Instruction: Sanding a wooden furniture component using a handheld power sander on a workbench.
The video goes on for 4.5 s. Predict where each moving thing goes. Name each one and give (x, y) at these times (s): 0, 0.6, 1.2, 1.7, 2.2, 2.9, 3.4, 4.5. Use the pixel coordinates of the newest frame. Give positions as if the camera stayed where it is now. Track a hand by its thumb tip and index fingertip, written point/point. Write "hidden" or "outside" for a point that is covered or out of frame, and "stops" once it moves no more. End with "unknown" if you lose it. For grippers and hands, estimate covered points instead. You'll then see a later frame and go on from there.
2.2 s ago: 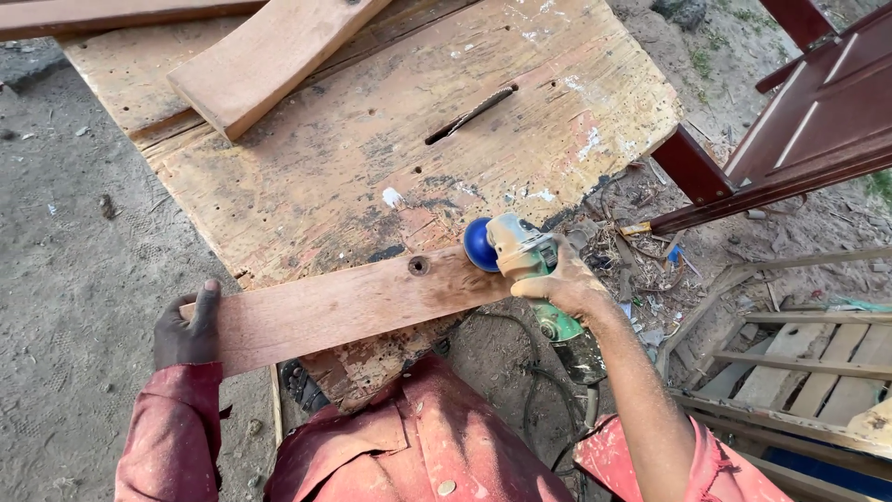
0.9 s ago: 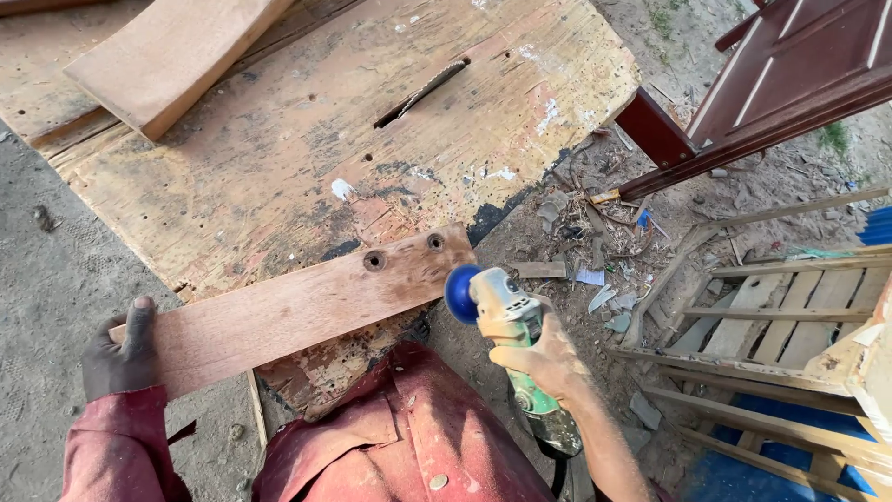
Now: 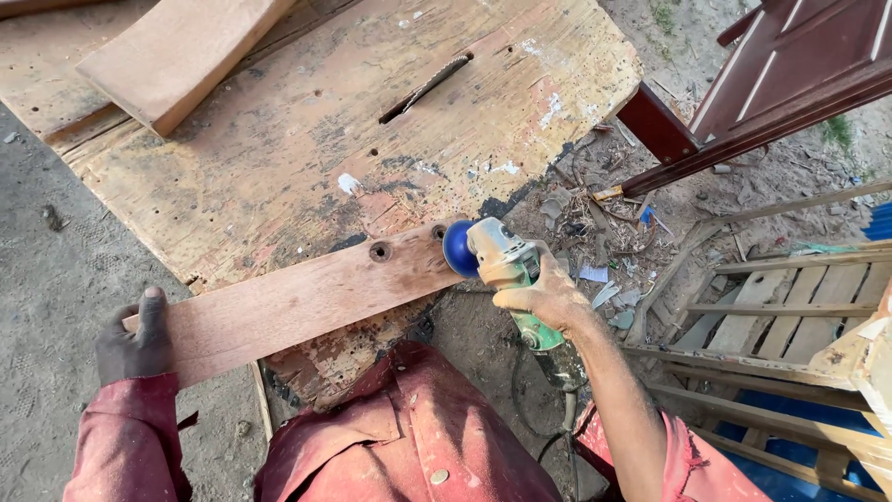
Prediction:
green power sander with blue disc: (514, 279) (520, 284) (517, 248) (506, 295) (471, 306) (448, 336) (427, 341) (485, 303)
right hand: (499, 302)/(529, 244) (501, 308)/(526, 252) (506, 271)/(519, 220) (485, 317)/(520, 262) (454, 335)/(472, 273) (433, 371)/(442, 293) (413, 374)/(425, 295) (457, 329)/(483, 270)

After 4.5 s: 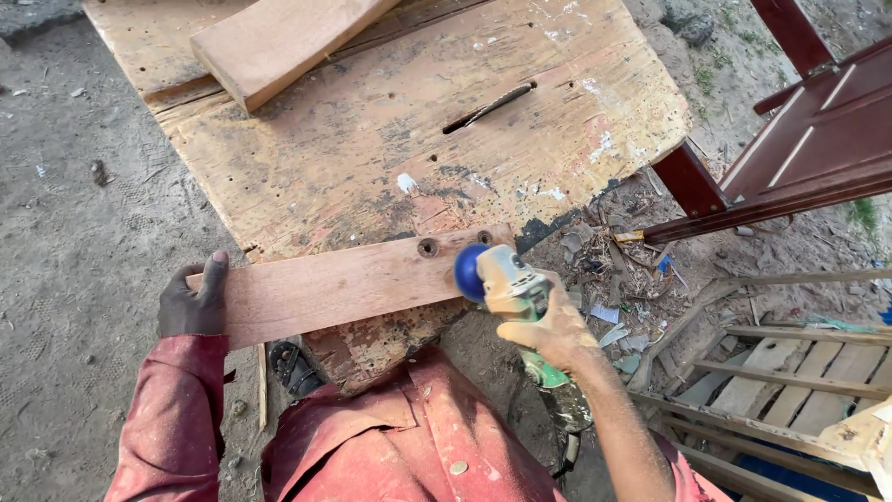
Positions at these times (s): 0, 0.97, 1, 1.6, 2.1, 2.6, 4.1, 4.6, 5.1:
green power sander with blue disc: (528, 312) (563, 326) (564, 324) (571, 318) (525, 316) (529, 290) (503, 276) (506, 279) (496, 273)
right hand: (501, 332)/(529, 281) (546, 340)/(564, 293) (549, 338)/(565, 294) (554, 328)/(580, 287) (512, 342)/(520, 279) (512, 316)/(530, 256) (489, 304)/(492, 233) (485, 305)/(497, 242) (474, 304)/(487, 239)

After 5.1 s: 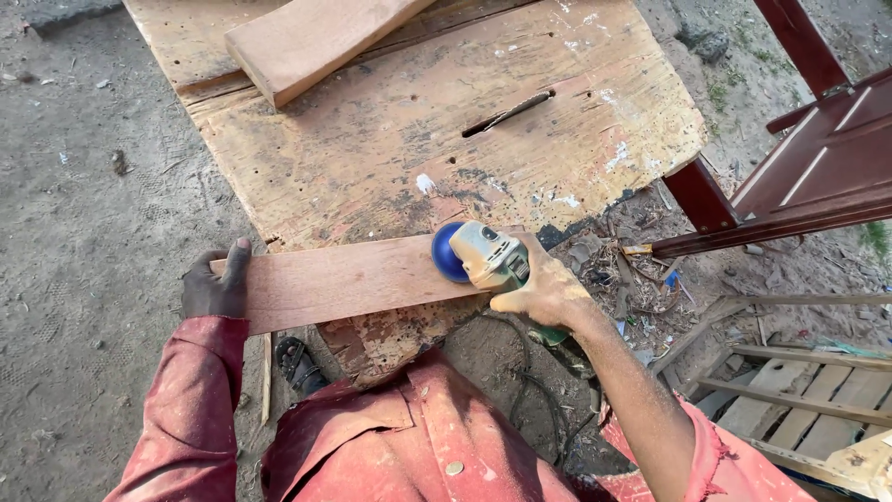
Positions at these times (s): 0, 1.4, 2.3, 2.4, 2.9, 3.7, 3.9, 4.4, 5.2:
green power sander with blue disc: (513, 275) (539, 314) (555, 312) (511, 326) (518, 281) (497, 276) (480, 267) (533, 265) (559, 280)
right hand: (491, 303)/(506, 241) (516, 334)/(537, 277) (532, 335)/(558, 282) (494, 359)/(511, 287) (507, 311)/(507, 235) (486, 308)/(495, 231) (472, 299)/(479, 226) (516, 287)/(540, 236) (539, 301)/(567, 251)

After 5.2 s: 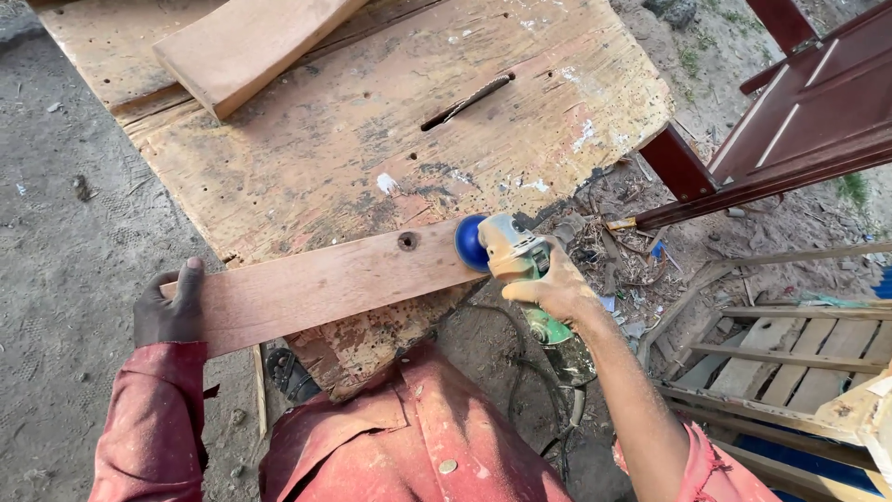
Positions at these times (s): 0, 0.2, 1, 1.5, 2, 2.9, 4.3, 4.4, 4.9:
green power sander with blue disc: (527, 271) (499, 289) (510, 250) (455, 264) (530, 257) (558, 305) (534, 276) (520, 278) (524, 268)
right hand: (507, 295)/(534, 239) (481, 319)/(489, 256) (488, 276)/(518, 211) (438, 298)/(450, 226) (516, 277)/(549, 223) (541, 318)/(556, 286) (518, 297)/(543, 243) (502, 303)/(529, 238) (506, 293)/(524, 238)

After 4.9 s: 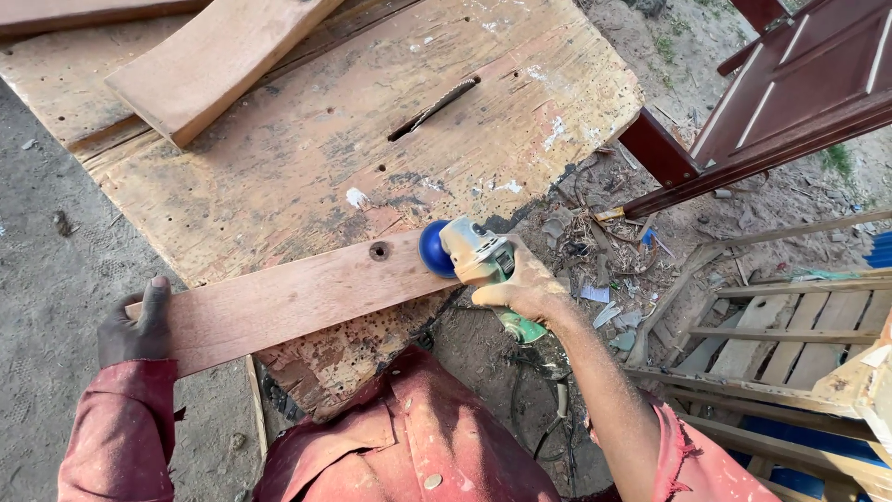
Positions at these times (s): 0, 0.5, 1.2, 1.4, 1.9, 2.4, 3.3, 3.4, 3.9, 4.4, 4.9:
green power sander with blue disc: (495, 273) (504, 303) (451, 270) (470, 259) (479, 286) (526, 258) (479, 298) (496, 293) (490, 280) (410, 310) (405, 359)
left hand: (161, 283)/(157, 300) (160, 279)/(158, 298) (160, 278)/(161, 299) (160, 280)/(161, 302) (164, 281)/(166, 300) (162, 277)/(157, 295) (164, 279)/(161, 296) (164, 278)/(163, 298) (164, 279)/(161, 296) (156, 282)/(166, 294) (172, 331)/(192, 325)
right hand: (477, 301)/(494, 242) (487, 333)/(499, 267) (441, 301)/(445, 224) (452, 288)/(475, 225) (460, 315)/(482, 252) (507, 279)/(519, 235) (463, 331)/(478, 263) (479, 320)/(499, 258) (471, 305)/(508, 239) (379, 344)/(414, 275) (370, 398)/(410, 313)

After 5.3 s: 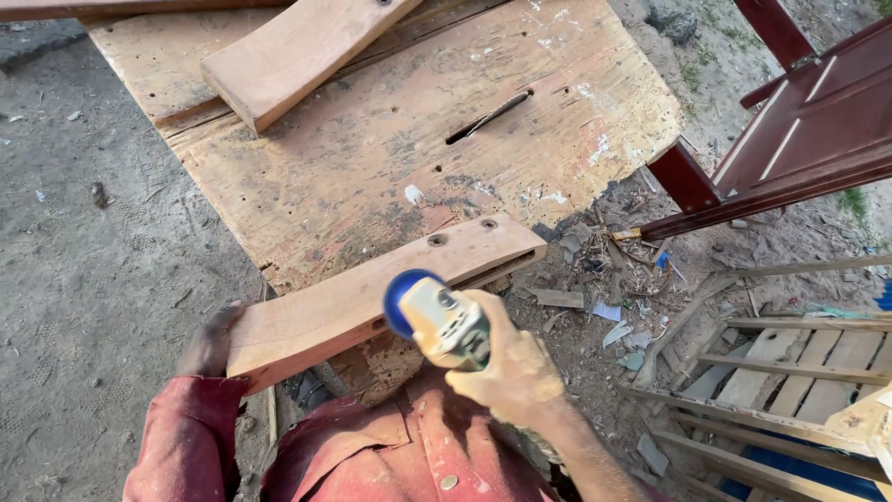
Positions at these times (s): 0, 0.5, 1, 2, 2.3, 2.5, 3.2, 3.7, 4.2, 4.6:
green power sander with blue disc: (471, 349) (524, 315) (570, 287) (507, 323) (458, 332) (417, 339) (497, 293) (428, 323) (404, 331) (406, 336)
curved slotted wooden piece with two holes: (381, 298) (375, 293) (364, 286) (403, 263) (436, 251) (447, 246) stops
left hand: (240, 302)/(256, 306) (235, 302)/(260, 304) (231, 300)/(248, 295) (279, 355)/(248, 311) (334, 338)/(306, 295) (366, 324)/(343, 279) (370, 322)/(346, 298) (370, 323)/(346, 292) (364, 322)/(347, 290) (360, 320)/(346, 298)
right hand: (456, 383)/(465, 298) (503, 348)/(526, 277) (544, 309)/(571, 250) (480, 357)/(506, 275) (432, 372)/(452, 283) (404, 389)/(402, 287) (473, 322)/(489, 248) (409, 362)/(414, 280) (406, 375)/(387, 289) (412, 381)/(389, 298)

